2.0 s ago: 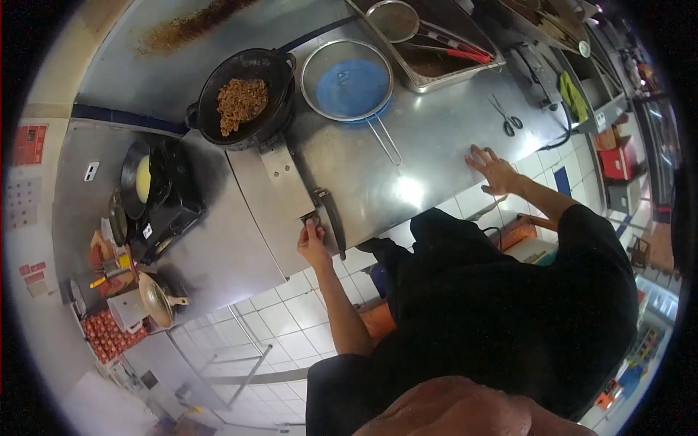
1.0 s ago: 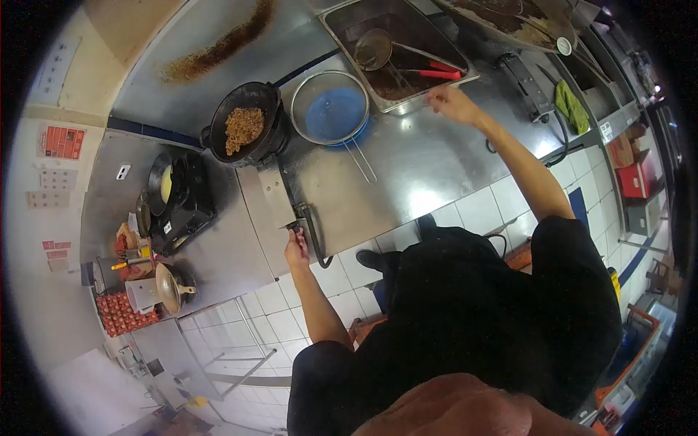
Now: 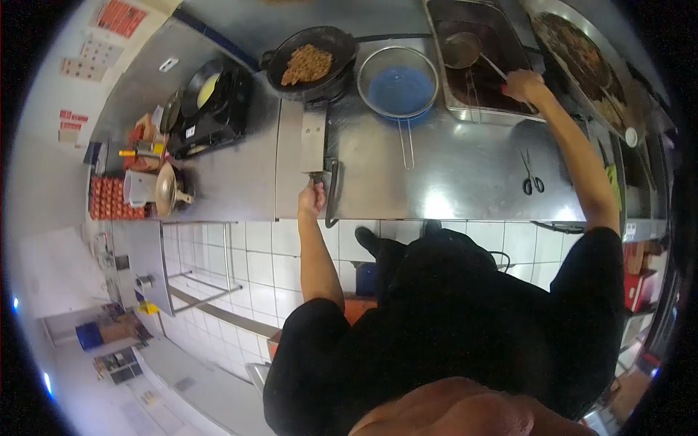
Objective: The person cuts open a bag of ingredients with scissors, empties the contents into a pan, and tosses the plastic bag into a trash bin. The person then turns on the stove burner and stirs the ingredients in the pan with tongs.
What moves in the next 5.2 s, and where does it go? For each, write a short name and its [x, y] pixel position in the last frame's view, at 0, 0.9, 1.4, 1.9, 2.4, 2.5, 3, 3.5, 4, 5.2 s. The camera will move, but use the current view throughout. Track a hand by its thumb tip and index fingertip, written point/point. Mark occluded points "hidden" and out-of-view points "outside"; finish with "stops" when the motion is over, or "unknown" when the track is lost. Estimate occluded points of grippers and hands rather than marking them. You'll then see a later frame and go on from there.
red-handled metal tongs: [505, 82] [513, 96] [493, 100] [503, 96] [325, 58] [307, 86] [306, 67] [297, 68] [300, 68] [345, 83]
left hand: [310, 178]/[319, 183] [312, 180]/[320, 185] [313, 180]/[321, 183] [310, 181]/[318, 185] [310, 180]/[317, 188] [302, 188]/[308, 191] [282, 242]/[286, 243] [299, 280]/[304, 283] [298, 288]/[302, 292] [330, 279]/[330, 272]
right hand: [506, 89]/[516, 88] [532, 119]/[543, 130] [506, 114]/[527, 128] [524, 111]/[534, 124] [327, 69]/[352, 69] [309, 93]/[329, 85] [304, 79]/[323, 71] [294, 78]/[318, 76] [293, 72]/[320, 70] [351, 97]/[368, 94]

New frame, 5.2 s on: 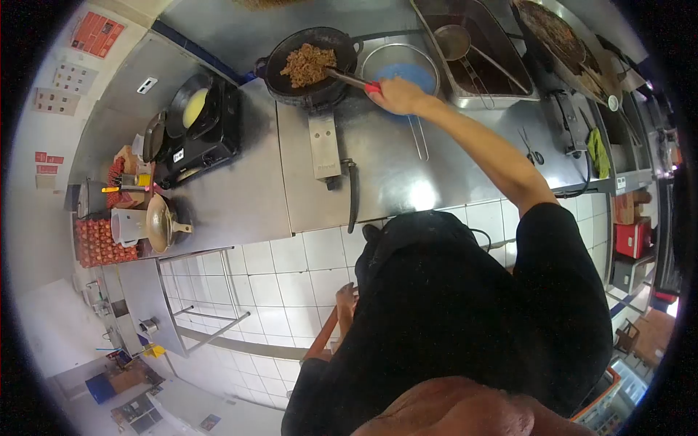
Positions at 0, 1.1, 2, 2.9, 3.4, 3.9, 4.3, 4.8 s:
red-handled metal tongs: [358, 82] [392, 74] [371, 85] [371, 87] [381, 62] [403, 72] [331, 69] [305, 72]
left hand: [357, 285]/[356, 279] [391, 287]/[392, 283] [381, 291]/[385, 288] [382, 291]/[384, 289] [386, 291]/[387, 289] [381, 288]/[385, 285] [373, 286]/[375, 284] [323, 285]/[325, 283]
right hand: [372, 94]/[384, 91] [408, 77]/[411, 92] [387, 98]/[391, 110] [387, 101]/[394, 111] [397, 65]/[404, 78] [419, 82]/[424, 96] [340, 73]/[357, 72] [314, 75]/[331, 72]

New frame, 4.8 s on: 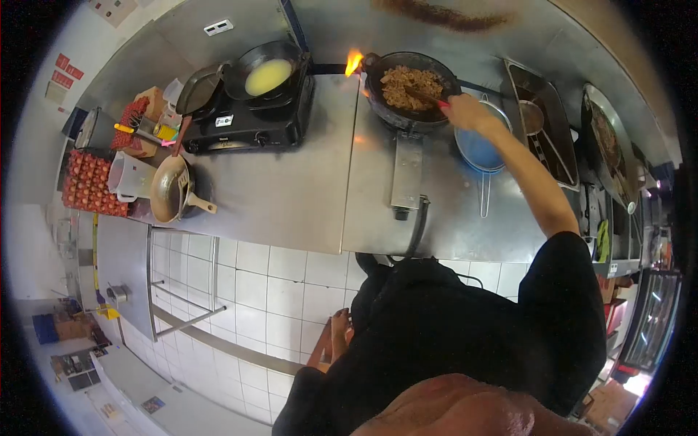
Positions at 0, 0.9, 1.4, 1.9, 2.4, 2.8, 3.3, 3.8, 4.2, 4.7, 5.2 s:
red-handled metal tongs: [432, 100] [449, 104] [433, 105] [435, 104] [445, 97] [420, 83] [429, 92] [423, 109] [428, 95] [442, 86] [436, 98]
left hand: [347, 308]/[347, 305] [325, 306]/[328, 304] [322, 304]/[326, 303] [341, 255]/[341, 253] [402, 214]/[401, 220] [404, 215]/[395, 217] [340, 223]/[334, 218] stops
right hand: [442, 109]/[455, 113] [459, 111]/[479, 113] [443, 117]/[457, 113] [441, 109]/[458, 109] [452, 103]/[471, 97] [423, 87]/[442, 85] [436, 99]/[449, 95] [427, 109]/[445, 104] [437, 101]/[455, 105] [447, 91]/[461, 92] [439, 99]/[454, 98]

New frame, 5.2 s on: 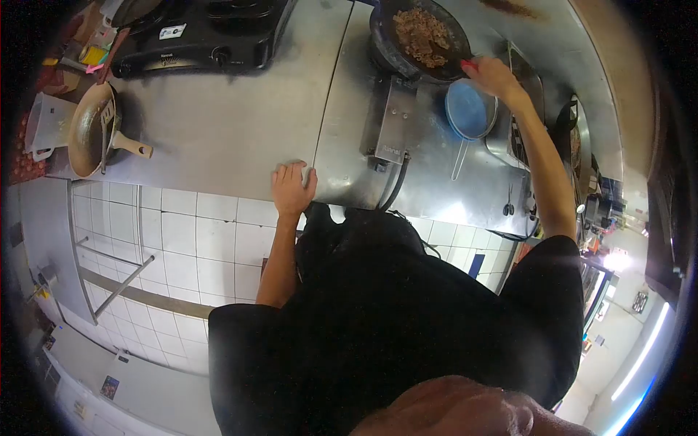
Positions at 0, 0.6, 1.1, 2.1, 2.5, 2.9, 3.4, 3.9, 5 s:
red-handled metal tongs: [458, 61] [472, 68] [479, 60] [477, 75] [452, 63] [469, 75] [471, 65] [448, 47] [443, 69]
right hand: [464, 64]/[476, 68] [483, 73]/[493, 79] [486, 70]/[501, 74] [488, 86]/[497, 84] [461, 78]/[480, 78] [481, 79]/[483, 102] [485, 81]/[502, 86] [454, 60]/[471, 66] [449, 81]/[467, 79]

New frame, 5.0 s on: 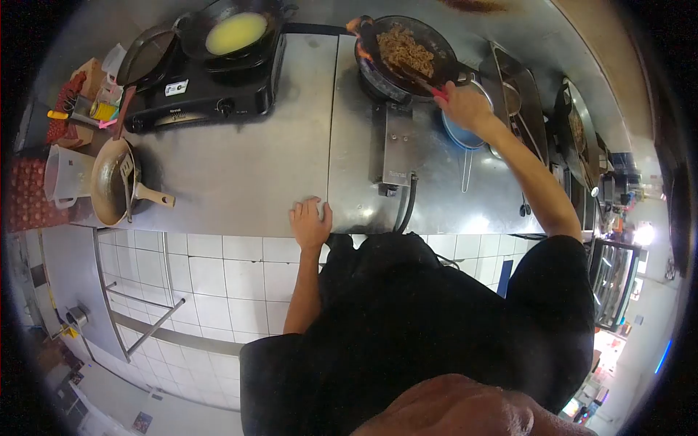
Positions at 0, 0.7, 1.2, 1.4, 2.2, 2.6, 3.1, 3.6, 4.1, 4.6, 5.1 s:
red-handled metal tongs: [429, 87] [444, 79] [450, 56] [456, 52] [437, 60] [434, 67] [449, 71] [446, 68] [446, 73] [427, 52] [445, 85]
right hand: [436, 98]/[454, 91] [456, 87]/[474, 97] [463, 69]/[475, 73] [464, 66]/[483, 68] [454, 71]/[468, 78] [446, 80]/[462, 83] [458, 81]/[481, 81] [459, 80]/[473, 90] [458, 83]/[473, 74] [436, 63]/[450, 62] [455, 96]/[473, 92]

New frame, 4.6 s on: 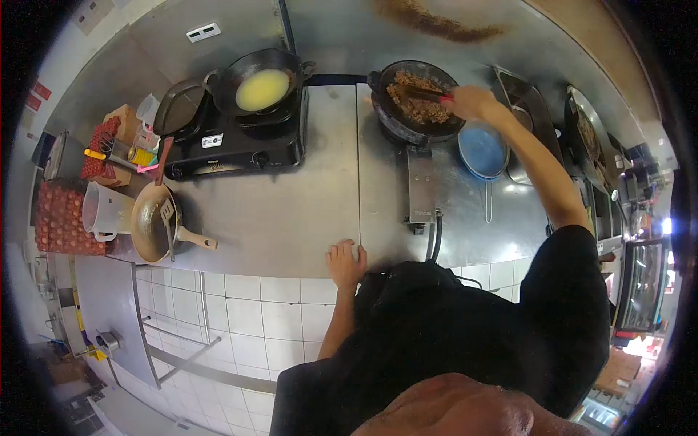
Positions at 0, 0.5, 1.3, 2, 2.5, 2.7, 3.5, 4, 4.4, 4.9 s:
red-handled metal tongs: [434, 95] [455, 124] [476, 145] [487, 119] [478, 85] [455, 82] [462, 120] [457, 115] [455, 113] [453, 108]
left hand: [359, 247]/[352, 242] [358, 248]/[352, 244] [361, 249]/[355, 242] [371, 325]/[359, 326] [405, 344]/[394, 345] [404, 343]/[393, 344] [332, 319]/[322, 317] [334, 326]/[324, 323] [330, 324]/[321, 323] [328, 317]/[319, 315]
right hand: [443, 104]/[456, 100] [464, 133]/[480, 125] [485, 162]/[497, 157] [495, 127]/[500, 118] [487, 90]/[491, 84] [463, 82]/[466, 76] [475, 128]/[480, 121] [468, 122]/[475, 116] [465, 123]/[476, 118] [461, 116]/[466, 115]

